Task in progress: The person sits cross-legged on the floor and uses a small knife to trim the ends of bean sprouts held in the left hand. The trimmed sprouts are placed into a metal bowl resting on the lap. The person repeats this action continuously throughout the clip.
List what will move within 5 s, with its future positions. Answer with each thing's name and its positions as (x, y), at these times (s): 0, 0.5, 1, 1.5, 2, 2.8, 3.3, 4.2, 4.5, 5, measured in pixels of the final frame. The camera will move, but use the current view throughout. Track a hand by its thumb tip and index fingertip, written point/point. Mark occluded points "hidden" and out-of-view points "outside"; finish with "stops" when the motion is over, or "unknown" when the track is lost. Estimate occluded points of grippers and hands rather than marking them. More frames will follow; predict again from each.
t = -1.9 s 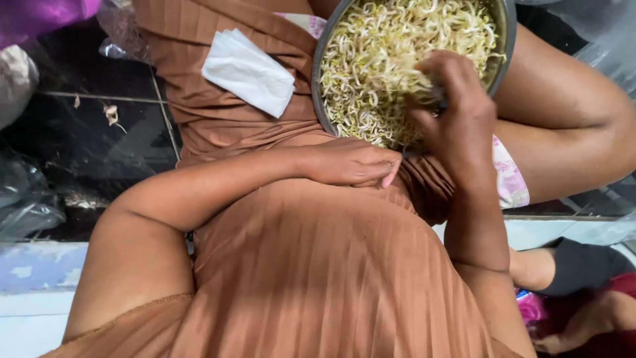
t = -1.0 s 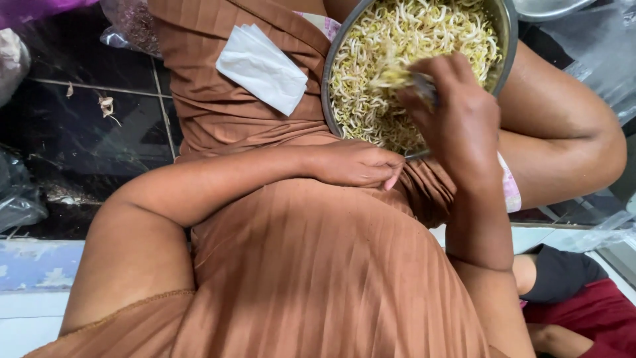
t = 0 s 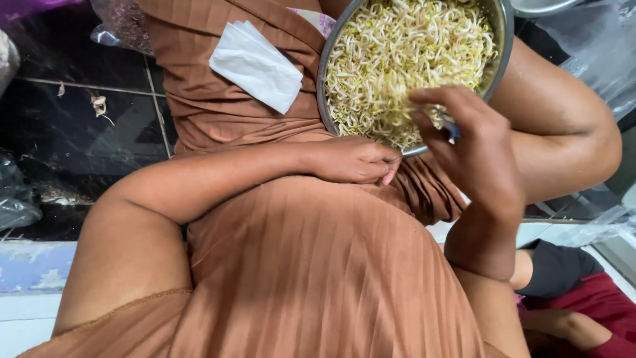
small blue-handled knife: (450, 128) (496, 150) (484, 146) (477, 153) (465, 176) (450, 180) (456, 178) (412, 173) stops
single bean sprout: hidden hidden hidden hidden (424, 162) (395, 162) (400, 154) (390, 155) (387, 158) (388, 161)
left hand: (387, 170)/(383, 185) (389, 170)/(385, 184) (390, 167)/(385, 182) (389, 167)/(386, 182) (389, 163)/(395, 179) (391, 154)/(395, 170) (396, 153)/(404, 159) (396, 162)/(402, 162) (392, 169)/(390, 173) (392, 169)/(384, 170)
right hand: (413, 114)/(414, 99) (456, 128)/(457, 124) (456, 122)/(458, 109) (435, 129)/(443, 120) (432, 158)/(441, 149) (408, 166)/(413, 157) (409, 161)/(417, 158) (414, 178)/(409, 145) (412, 183)/(402, 159) (416, 184)/(404, 168)

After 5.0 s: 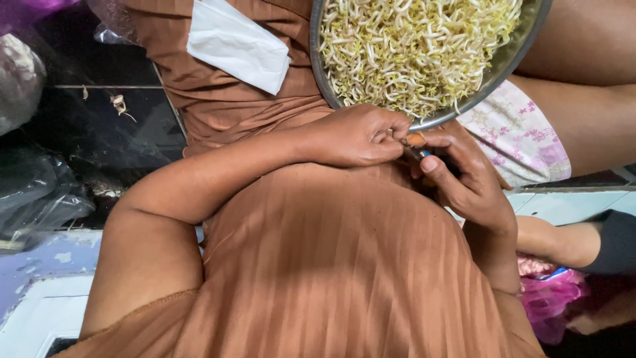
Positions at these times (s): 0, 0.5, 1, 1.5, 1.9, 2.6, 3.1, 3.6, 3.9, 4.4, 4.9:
small blue-handled knife: (421, 155) (459, 156) (525, 124) (427, 84) (495, 121) (408, 60) (516, 124) (459, 102) (501, 116) (426, 91) (504, 144)
left hand: (398, 147)/(389, 149) (395, 150)/(394, 154) (396, 144)/(396, 163) (388, 147)/(378, 168) (390, 149)/(373, 172) (388, 150)/(378, 170) (392, 147)/(382, 173) (394, 156)/(391, 172) stops
right hand: (426, 162)/(412, 144) (420, 153)/(428, 120) (493, 103)/(496, 98) (413, 97)/(412, 62) (440, 113)/(456, 90) (383, 56)/(397, 39) (473, 96)/(483, 92) (422, 88)/(441, 62) (457, 90)/(485, 67) (413, 93)/(408, 63) (461, 122)/(463, 115)

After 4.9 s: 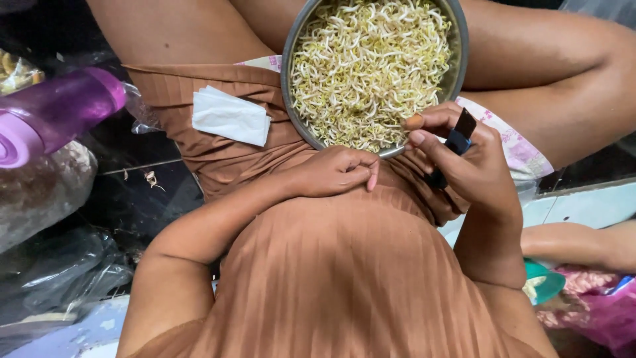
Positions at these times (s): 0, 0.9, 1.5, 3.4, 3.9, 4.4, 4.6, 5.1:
small blue-handled knife: (456, 143) (416, 167) (426, 155) hidden hidden (409, 168) (400, 175) (395, 174)
single bean sprout: (404, 126) (367, 158) (372, 147) hidden hidden (377, 158) stops
left hand: (370, 174)/(372, 187) (361, 155)/(380, 161) (367, 157)/(368, 173) (376, 152)/(379, 166) (377, 155)/(378, 168) (378, 161)/(373, 173) (378, 160)/(380, 174) (375, 162)/(385, 171)
right hand: (415, 133)/(416, 127) (385, 157)/(382, 154) (388, 142)/(385, 127) unknown

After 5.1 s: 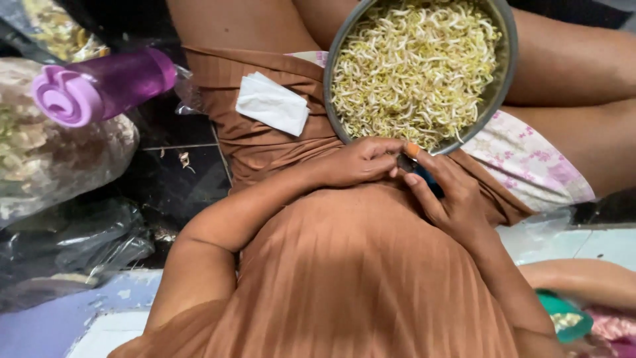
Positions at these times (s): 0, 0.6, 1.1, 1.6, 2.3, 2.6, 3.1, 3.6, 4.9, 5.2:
small blue-handled knife: (419, 171) (449, 134) (429, 152) (448, 64) (472, 144) (473, 144) (440, 153) (415, 152) (422, 154) (458, 129)
single bean sprout: (404, 155) (401, 153) (388, 148) hidden hidden hidden hidden hidden hidden hidden
single bean sprout: hidden hidden hidden hidden (425, 137) (424, 132) (388, 151) (394, 146) (401, 149) (398, 156)
left hand: (401, 159)/(409, 169) (399, 158)/(398, 170) (393, 154)/(398, 169) (391, 153)/(386, 169) (395, 148)/(403, 160) (394, 150)/(403, 163) (391, 144)/(409, 157) (394, 143)/(388, 166) (397, 149)/(392, 170) (396, 152)/(391, 172)
right hand: (405, 174)/(409, 147) (452, 142)/(448, 107) (400, 151)/(401, 146) (440, 57)/(440, 43) (427, 139)/(434, 128) (424, 138)/(434, 126) (398, 153)/(403, 144) (416, 158)/(403, 126) (412, 159)/(416, 128) (458, 135)/(449, 105)

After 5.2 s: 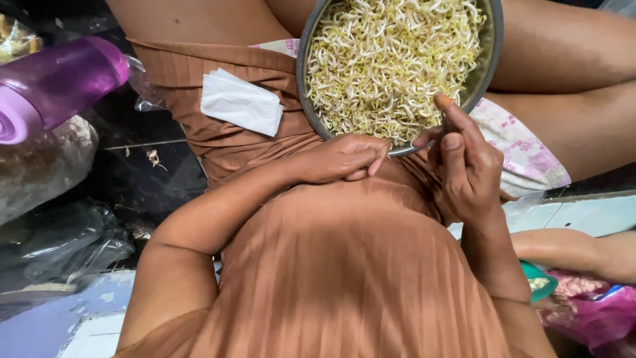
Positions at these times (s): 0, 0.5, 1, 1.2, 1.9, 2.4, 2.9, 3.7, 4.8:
small blue-handled knife: (446, 129) (423, 166) (439, 120) (406, 128) (454, 154) (424, 158) (418, 164) (405, 163) (518, 96)
single bean sprout: hidden hidden hidden hidden (400, 153) (377, 157) (381, 145) (378, 150) hidden
left hand: (382, 151)/(377, 172) (381, 153)/(390, 170) (376, 163)/(366, 181) (376, 165)/(367, 181) (377, 160)/(383, 178) (377, 148)/(388, 165) (377, 140)/(376, 163) (381, 145)/(381, 169) (380, 155)/(375, 179)
right hand: (446, 137)/(437, 103) (385, 163)/(390, 154) (417, 107)/(414, 99) (410, 125)/(388, 103) (415, 151)/(416, 139) (383, 156)/(383, 145) (425, 168)/(397, 122) (389, 164)/(400, 142) (472, 75)/(491, 55)

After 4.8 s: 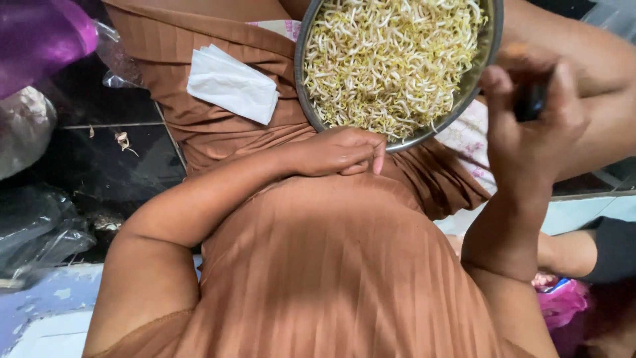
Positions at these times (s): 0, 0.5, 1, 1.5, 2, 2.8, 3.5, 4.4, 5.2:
small blue-handled knife: (530, 99) (442, 140) (421, 166) (431, 157) (405, 159) (404, 158) (438, 163) (446, 115) (434, 161)
left hand: (384, 150)/(375, 174) (377, 149)/(383, 171) (376, 149)/(393, 162) (378, 139)/(378, 164) (383, 136)/(382, 165) (383, 139)/(382, 167) (383, 144)/(380, 171) (379, 143)/(375, 170) (380, 143)/(398, 161)
right hand: (486, 74)/(508, 56) (410, 121)/(416, 117) (385, 156)/(395, 156) (403, 154)/(397, 123) (389, 163)/(402, 138) (392, 159)/(403, 138) (401, 156)/(408, 122) (419, 97)/(421, 90) (384, 150)/(389, 141)

